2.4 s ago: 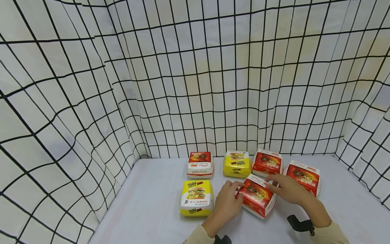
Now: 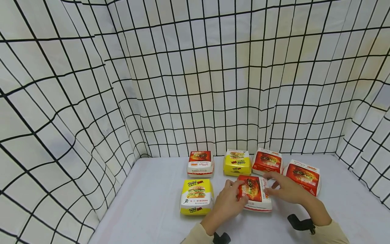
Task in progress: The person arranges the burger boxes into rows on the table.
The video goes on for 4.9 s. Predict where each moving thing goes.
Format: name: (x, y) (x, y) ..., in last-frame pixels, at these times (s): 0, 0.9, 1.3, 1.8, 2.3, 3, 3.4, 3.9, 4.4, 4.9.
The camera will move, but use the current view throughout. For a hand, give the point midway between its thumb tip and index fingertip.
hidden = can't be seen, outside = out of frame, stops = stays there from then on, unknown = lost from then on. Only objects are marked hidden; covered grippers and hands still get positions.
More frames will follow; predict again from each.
red and white burger box: (254, 193) (253, 194) (253, 193) (253, 194) (252, 194) (249, 195) (247, 195) (245, 196) stops
left hand: (239, 189) (235, 187) (235, 186) (234, 193) (237, 198) (233, 191) (229, 190) stops
right hand: (254, 184) (256, 187) (256, 187) (255, 184) (255, 185) (252, 190) (247, 185) stops

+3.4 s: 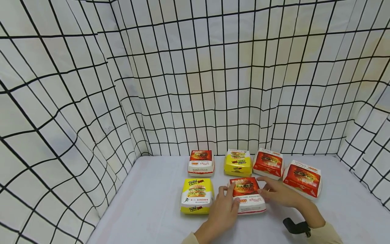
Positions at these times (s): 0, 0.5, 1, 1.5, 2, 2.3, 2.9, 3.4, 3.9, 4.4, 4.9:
left hand: (230, 189) (230, 189) (230, 189) (229, 190) (229, 190) (229, 190) (227, 185) (220, 179) (213, 164) (216, 147) (222, 152)
right hand: (247, 185) (246, 185) (245, 185) (245, 186) (245, 186) (245, 186) (248, 183) (250, 181) (251, 174) (243, 157) (238, 153)

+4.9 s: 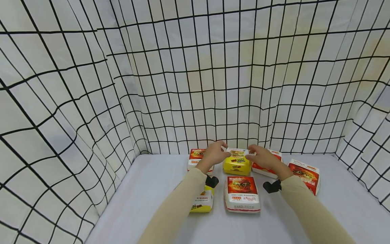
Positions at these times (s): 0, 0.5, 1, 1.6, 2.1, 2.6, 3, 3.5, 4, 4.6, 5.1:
left hand: (222, 150) (225, 156) (223, 160) (221, 161) (223, 162) (225, 162) (224, 162) (222, 161) (222, 163) (218, 162) (217, 160)
right hand: (238, 152) (235, 152) (233, 154) (231, 156) (232, 159) (233, 161) (234, 162) (233, 155) (231, 156) (232, 159) (235, 159)

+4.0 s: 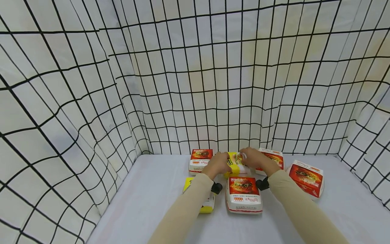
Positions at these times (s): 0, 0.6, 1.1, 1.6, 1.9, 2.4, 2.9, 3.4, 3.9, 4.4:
right hand: (232, 157) (234, 160) (237, 160) stops

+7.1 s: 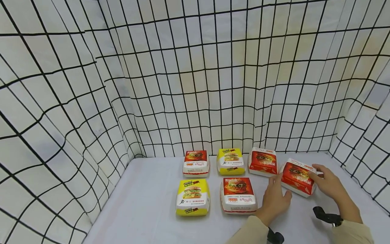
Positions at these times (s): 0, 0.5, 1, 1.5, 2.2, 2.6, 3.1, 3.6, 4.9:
red and white burger box: (299, 178) (299, 182) (300, 187) (300, 189) (298, 188) (298, 188) (298, 190) (299, 191) (296, 190)
right hand: (302, 167) (303, 170) (302, 176) (301, 178) (299, 176) (295, 172) (296, 176) (299, 179) (294, 178)

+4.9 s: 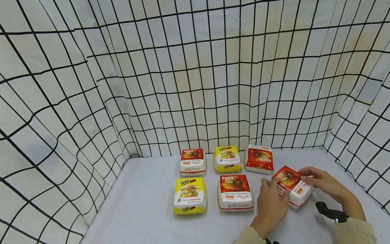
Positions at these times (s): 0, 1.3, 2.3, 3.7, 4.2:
left hand: (277, 183) (272, 181) (270, 181) (272, 175) (261, 164)
right hand: (290, 174) (288, 176) (286, 177) (290, 173) (292, 165)

